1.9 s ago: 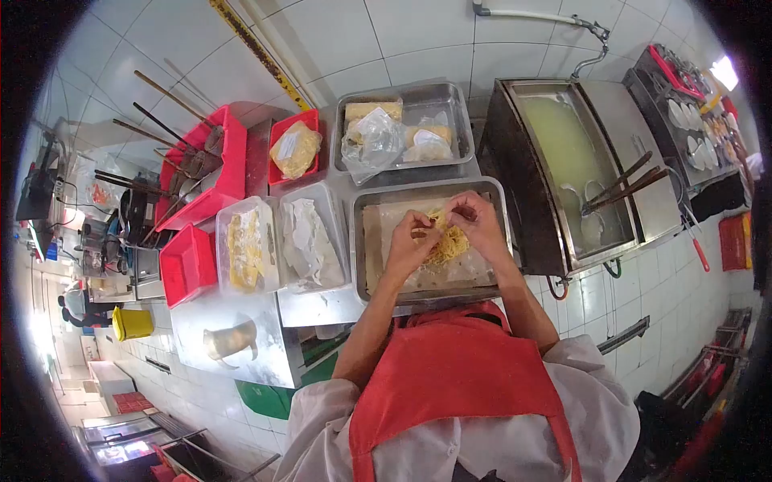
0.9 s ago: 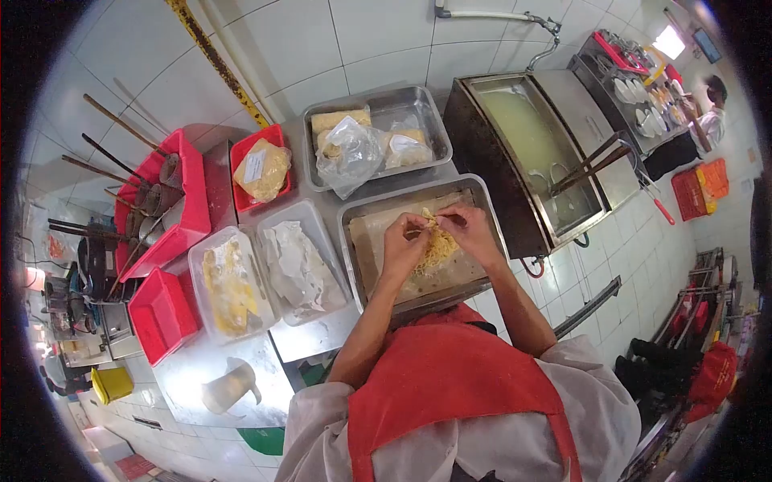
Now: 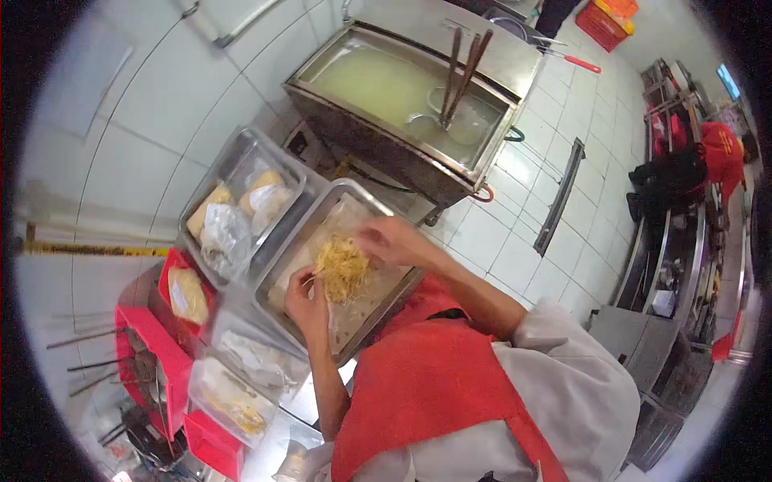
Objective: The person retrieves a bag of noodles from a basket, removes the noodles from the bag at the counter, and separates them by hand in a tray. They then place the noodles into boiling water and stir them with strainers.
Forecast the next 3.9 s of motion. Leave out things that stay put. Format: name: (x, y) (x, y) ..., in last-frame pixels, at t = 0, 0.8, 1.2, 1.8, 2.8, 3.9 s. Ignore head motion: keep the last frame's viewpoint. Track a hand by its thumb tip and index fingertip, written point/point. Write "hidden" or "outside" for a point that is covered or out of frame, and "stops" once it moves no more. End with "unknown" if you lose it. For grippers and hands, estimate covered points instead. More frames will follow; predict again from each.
bunch of yellow noodles: (341, 266) (344, 256) (342, 258) (336, 257) (336, 275) (329, 281)
left hand: (319, 277)/(314, 271) (329, 269)/(319, 264) (322, 272)/(311, 270) (326, 263)/(307, 254) (335, 265)/(322, 251) (311, 265)/(296, 252)
right hand: (366, 244)/(371, 244) (479, 192)/(476, 193) (483, 199)/(479, 201) (375, 238)/(369, 227) (323, 258)/(324, 247) (324, 266)/(318, 257)

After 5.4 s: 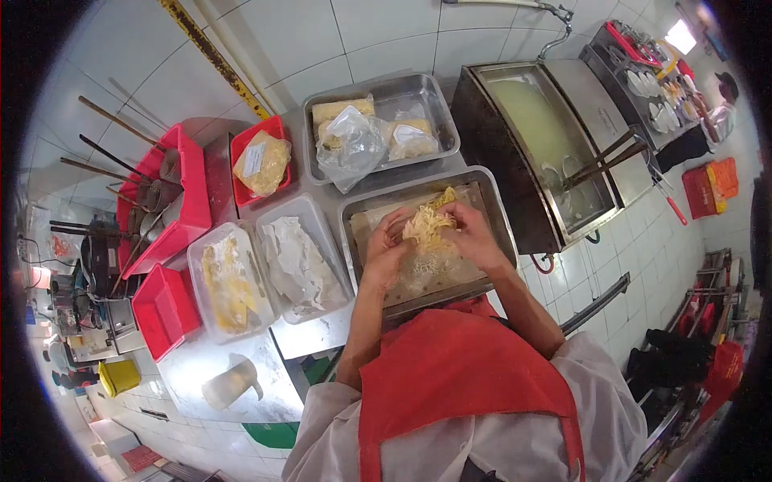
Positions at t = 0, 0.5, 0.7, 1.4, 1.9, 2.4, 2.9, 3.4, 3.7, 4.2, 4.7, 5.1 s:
left hand: (417, 239)/(410, 213) (420, 237)/(413, 222) (421, 243)/(413, 220) (420, 232)/(415, 217) (422, 228)/(420, 221) (422, 232)/(416, 222) (420, 236)/(414, 217) (424, 233)/(420, 225) (423, 234)/(419, 218) (426, 237)/(424, 214) (428, 238)/(422, 220) (432, 241)/(424, 217)

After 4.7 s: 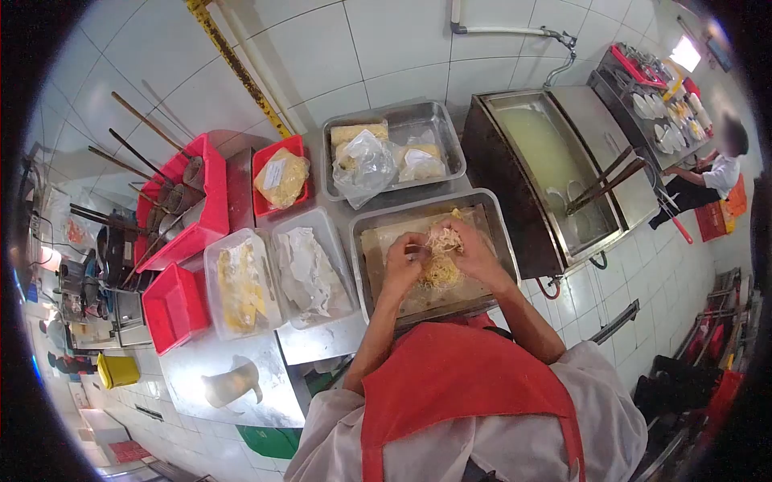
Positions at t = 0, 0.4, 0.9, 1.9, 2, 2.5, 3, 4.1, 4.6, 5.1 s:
right hand: (442, 250)/(442, 231) (450, 249)/(448, 232) (450, 256)/(444, 238) (452, 254)/(445, 233) (456, 257)/(445, 239) (447, 261)/(440, 240) (446, 253)/(444, 238) stops

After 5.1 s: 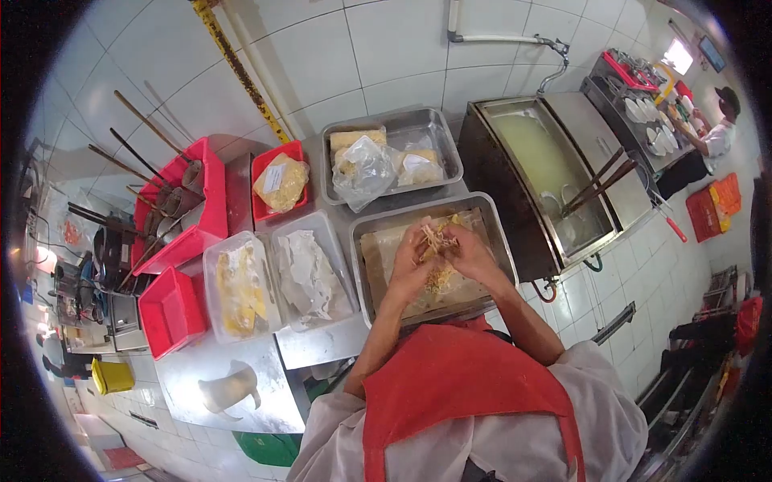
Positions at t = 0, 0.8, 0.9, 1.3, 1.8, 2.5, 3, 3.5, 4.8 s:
left hand: (438, 259)/(431, 226) (431, 255)/(428, 233) (430, 259)/(428, 237) (431, 259)/(427, 235) (427, 243)/(422, 231) (436, 255)/(428, 234) (432, 253)/(425, 234) (426, 247)/(421, 234) (427, 248)/(420, 233)
right hand: (442, 253)/(444, 239) (439, 252)/(445, 242) (437, 248)/(442, 238) (439, 247)/(442, 239) (447, 239)/(453, 217) (445, 249)/(446, 234) (442, 240)/(444, 232) (433, 243)/(436, 236) (435, 247)/(437, 238)

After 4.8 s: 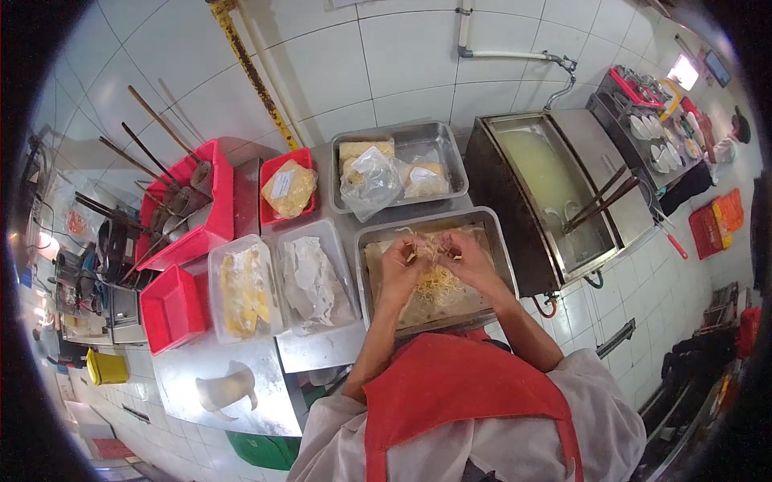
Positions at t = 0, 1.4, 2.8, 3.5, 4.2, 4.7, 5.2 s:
left hand: (430, 259)/(424, 245) (427, 269)/(422, 248) (437, 266)/(431, 250) (431, 266)/(430, 245) (435, 264)/(433, 243) (434, 266)/(431, 237) (413, 271)/(415, 238)
right hand: (438, 259)/(440, 251) (445, 253)/(444, 239) (449, 264)/(447, 239) (453, 264)/(447, 240) (455, 258)/(451, 237) (449, 266)/(445, 236) (451, 269)/(443, 243)

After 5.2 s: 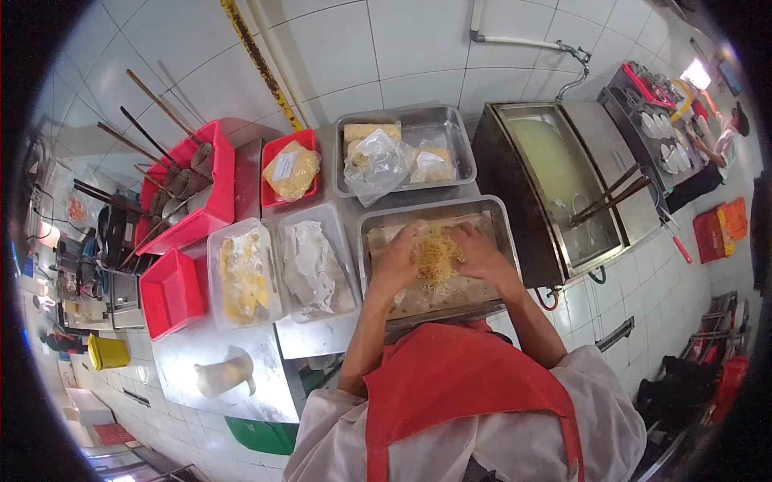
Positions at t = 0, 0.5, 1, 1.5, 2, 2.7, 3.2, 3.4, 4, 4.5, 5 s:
bunch of yellow noodles: (435, 255) (436, 250) (438, 252) (433, 253) (439, 247) (441, 244) (437, 245) (435, 255) (417, 258) (438, 265) (441, 257)
left hand: (417, 259)/(421, 225) (433, 265)/(427, 239) (434, 264)/(428, 242) (429, 264)/(423, 238) (435, 262)/(430, 236) (436, 253)/(430, 224) (423, 256)/(405, 227) (439, 251)/(418, 224) (405, 242)/(392, 227) (376, 265)/(371, 254) (267, 253)/(269, 246)
right hand: (456, 259)/(449, 231) (448, 264)/(444, 243) (454, 256)/(449, 234) (451, 255)/(452, 244) (448, 243)/(449, 231) (448, 248)/(445, 230) (464, 244)/(466, 222) (447, 247)/(448, 230) (429, 278)/(421, 242) (445, 286)/(430, 258) (444, 280)/(432, 244)

